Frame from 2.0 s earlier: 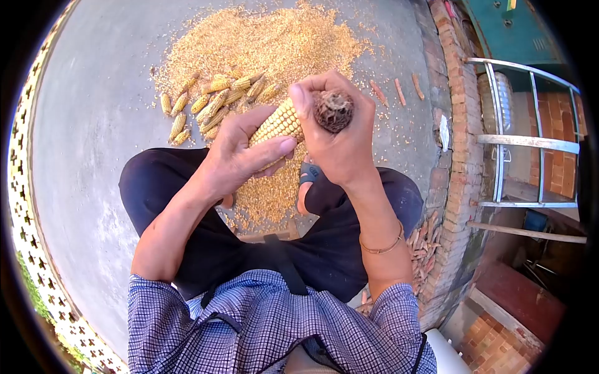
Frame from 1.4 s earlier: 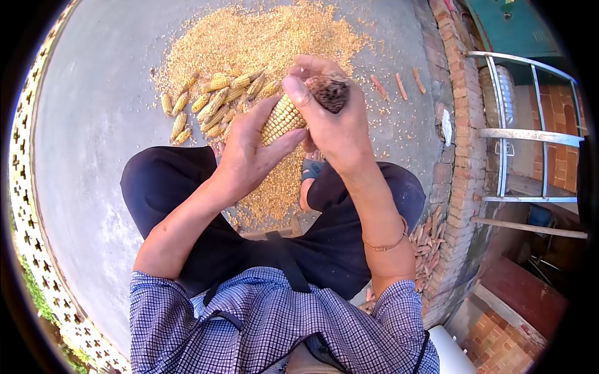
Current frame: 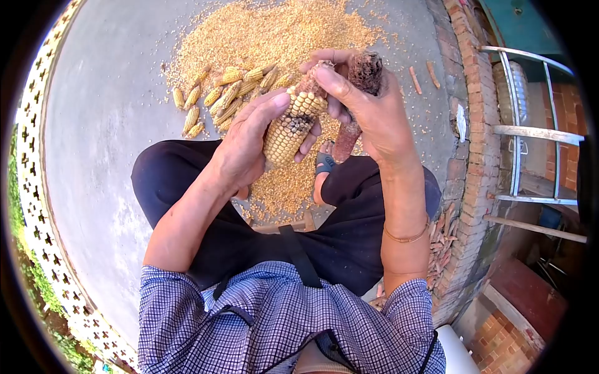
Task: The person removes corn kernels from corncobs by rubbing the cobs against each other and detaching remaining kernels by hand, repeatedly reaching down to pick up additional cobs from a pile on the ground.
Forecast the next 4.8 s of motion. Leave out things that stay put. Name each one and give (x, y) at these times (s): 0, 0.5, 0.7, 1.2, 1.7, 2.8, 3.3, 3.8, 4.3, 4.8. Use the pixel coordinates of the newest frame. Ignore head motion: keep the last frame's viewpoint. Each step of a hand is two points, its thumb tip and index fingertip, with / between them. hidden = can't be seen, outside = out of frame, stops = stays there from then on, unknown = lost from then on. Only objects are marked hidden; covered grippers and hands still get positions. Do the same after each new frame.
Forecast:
yellow corn ear with dark patch: (295, 120) (290, 123) (292, 122) (286, 116) (287, 117) (283, 115) (289, 117) (295, 116) (296, 116) (306, 109)
bare reddish-brown corncob: (356, 103) (338, 89) (346, 99) (345, 111) (344, 99) (339, 99) (340, 107) (346, 98) (345, 102) (357, 104)
left hand: (285, 88)/(317, 98) (282, 89)/(307, 114) (282, 88)/(309, 109) (270, 81)/(309, 107) (269, 77)/(305, 100) (262, 71)/(307, 97) (274, 73)/(316, 99) (280, 73)/(314, 98) (293, 80)/(318, 96) (317, 108)/(315, 85)
right hand: (318, 76)/(316, 61) (290, 83)/(305, 76) (297, 83)/(311, 80) (317, 66)/(308, 71) (304, 80)/(305, 75) (299, 76)/(304, 64) (313, 69)/(308, 72) (310, 73)/(313, 74) (308, 82)/(311, 71) (321, 79)/(322, 68)

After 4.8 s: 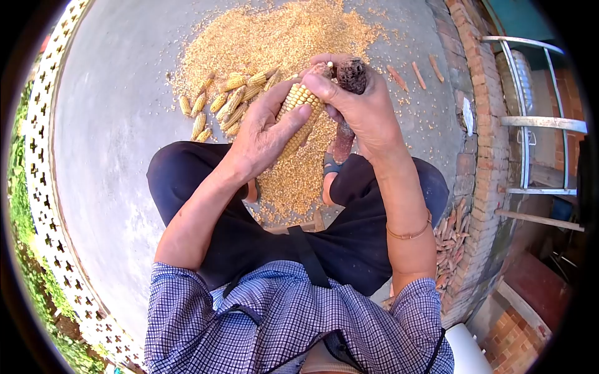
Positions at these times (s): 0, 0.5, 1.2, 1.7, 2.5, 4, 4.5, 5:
yellow corn ear with dark patch: (299, 109) (297, 111) (293, 116) (298, 113) (294, 116) (272, 92) stops
left hand: (309, 107)/(309, 85) (299, 98)/(306, 90) (280, 83)/(315, 101) (290, 84)/(321, 96) (273, 73)/(319, 82) (290, 111)/(272, 75) (287, 119)/(277, 64) (283, 120)/(274, 64)
right hand: (309, 79)/(313, 69) (327, 61)/(323, 66) (304, 72)/(312, 60) (311, 73)/(318, 57) (321, 78)/(318, 69) (296, 86)/(305, 60) (306, 85)/(307, 58) (306, 83)/(311, 58)

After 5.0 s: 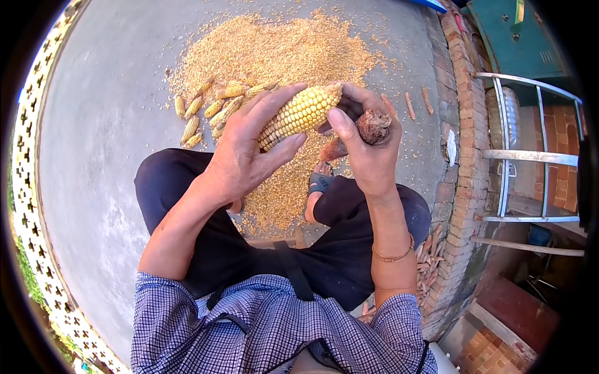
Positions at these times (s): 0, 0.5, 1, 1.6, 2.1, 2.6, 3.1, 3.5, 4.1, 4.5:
yellow corn ear with dark patch: (296, 116) (296, 118) (299, 138) (315, 132) (311, 140) (315, 129) (307, 140) (312, 126) (312, 127) (317, 134)
bare reddish-brown corncob: (361, 133) (364, 134) (344, 140) (354, 130) (344, 113) (368, 129) (339, 122) (366, 126) (356, 136) (351, 105)
left hand: (302, 142)/(301, 88) (305, 146)/(296, 102) (310, 158)/(296, 134) (335, 151)/(322, 145) (319, 157)/(311, 128) (333, 146)/(331, 136) (319, 163)/(321, 136) (325, 148)/(321, 123) (328, 154)/(325, 129) (323, 157)/(316, 121)
right hand: (330, 112)/(335, 88) (327, 116)/(333, 91) (302, 123)/(320, 95) (348, 81)/(340, 82) (323, 95)/(332, 100) (368, 81)/(360, 76) (317, 108)/(329, 113) (339, 95)/(344, 85) (344, 87)/(338, 85) (329, 84)/(337, 91)

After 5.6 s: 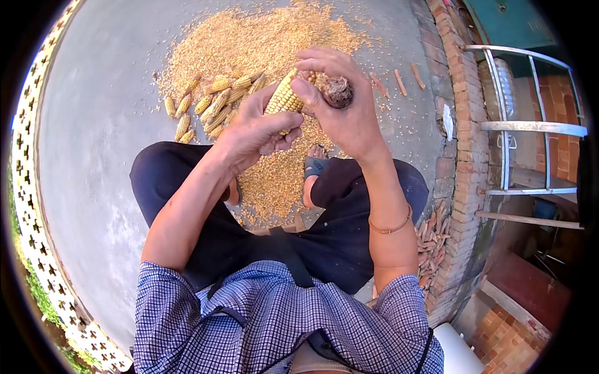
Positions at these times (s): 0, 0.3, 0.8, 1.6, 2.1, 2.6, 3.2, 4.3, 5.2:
yellow corn ear with dark patch: (285, 101) (287, 125) (288, 117) (291, 125) (294, 113) (278, 120) (284, 111) (295, 123) (300, 125)
bare reddish-brown corncob: (336, 93) (300, 96) (309, 100) (299, 83) (331, 95) (299, 106) (317, 99) (326, 78) (342, 106)
left hand: (305, 118)/(306, 97) (308, 140)/(311, 106) (312, 129)/(309, 103) (317, 136)/(308, 104) (307, 127)/(311, 112) (300, 128)/(295, 106) (300, 130)/(297, 122) (297, 137)/(293, 102) (312, 148)/(310, 116)
right hand: (295, 84)/(303, 68) (282, 90)/(296, 88) (287, 87)/(302, 72) (280, 86)/(300, 82) (296, 72)/(299, 77) (272, 98)/(293, 88) (278, 96)/(294, 89) (305, 78)/(317, 88) (308, 72)/(318, 92)

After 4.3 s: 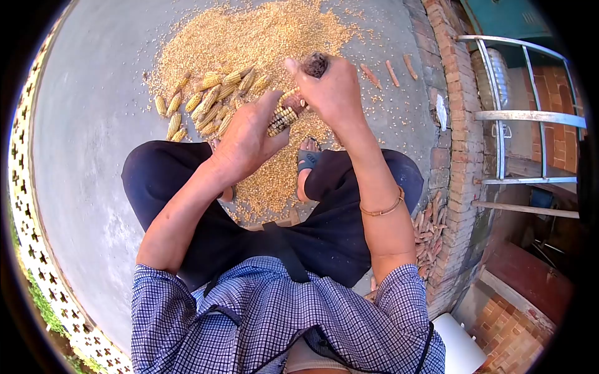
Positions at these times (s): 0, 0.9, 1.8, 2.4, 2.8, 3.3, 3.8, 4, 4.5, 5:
yellow corn ear with dark patch: (284, 116) (289, 117) (293, 95) (280, 112) (291, 108) (284, 122) (284, 92) (286, 120) (280, 107) (296, 105)
bare reddish-brown corncob: (314, 68) (331, 96) (332, 95) (314, 92) (324, 104) (300, 82) (300, 100) (303, 78) (313, 97) (348, 94)
left hand: (286, 130)/(281, 94) (301, 140)/(299, 108) (292, 111)/(295, 96) (292, 127)/(287, 100) (293, 133)/(291, 105) (291, 133)/(295, 107) (295, 129)/(299, 99) (298, 136)/(300, 96) (302, 132)/(304, 103) (306, 133)/(298, 97)
right hand: (293, 70)/(306, 79) (295, 63)/(306, 83) (335, 41)/(311, 55) (273, 85)/(290, 77) (307, 45)/(301, 70) (276, 73)/(300, 85) (269, 94)/(288, 79) (278, 70)/(301, 78) (274, 93)/(294, 79) (360, 34)/(331, 50)

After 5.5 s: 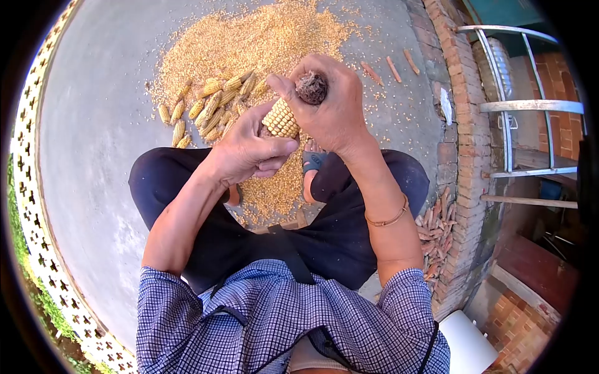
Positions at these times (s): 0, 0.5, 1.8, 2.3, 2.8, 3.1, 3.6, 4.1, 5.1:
yellow corn ear with dark patch: (283, 118) (286, 106) (273, 102) (271, 111) (267, 107) (265, 103) (265, 105) stops
bare reddish-brown corncob: (311, 89) (346, 93) (330, 94) (310, 100) (305, 100) (304, 109) (320, 108) (313, 102) (327, 106)
left hand: (295, 147)/(295, 112) (295, 135)/(290, 99) (253, 83)/(288, 103) (265, 86)/(292, 84) (245, 80)/(267, 82) (249, 85)/(276, 84) (244, 82)/(285, 84) (247, 79)/(292, 104) (256, 89)/(287, 92)
right hand: (269, 87)/(299, 88) (352, 36)/(336, 43) (284, 84)/(289, 54) (271, 82)/(281, 59) (262, 91)/(274, 73) (270, 83)/(276, 75) (292, 67)/(294, 59) (290, 67)/(289, 58) (293, 76)/(296, 74)

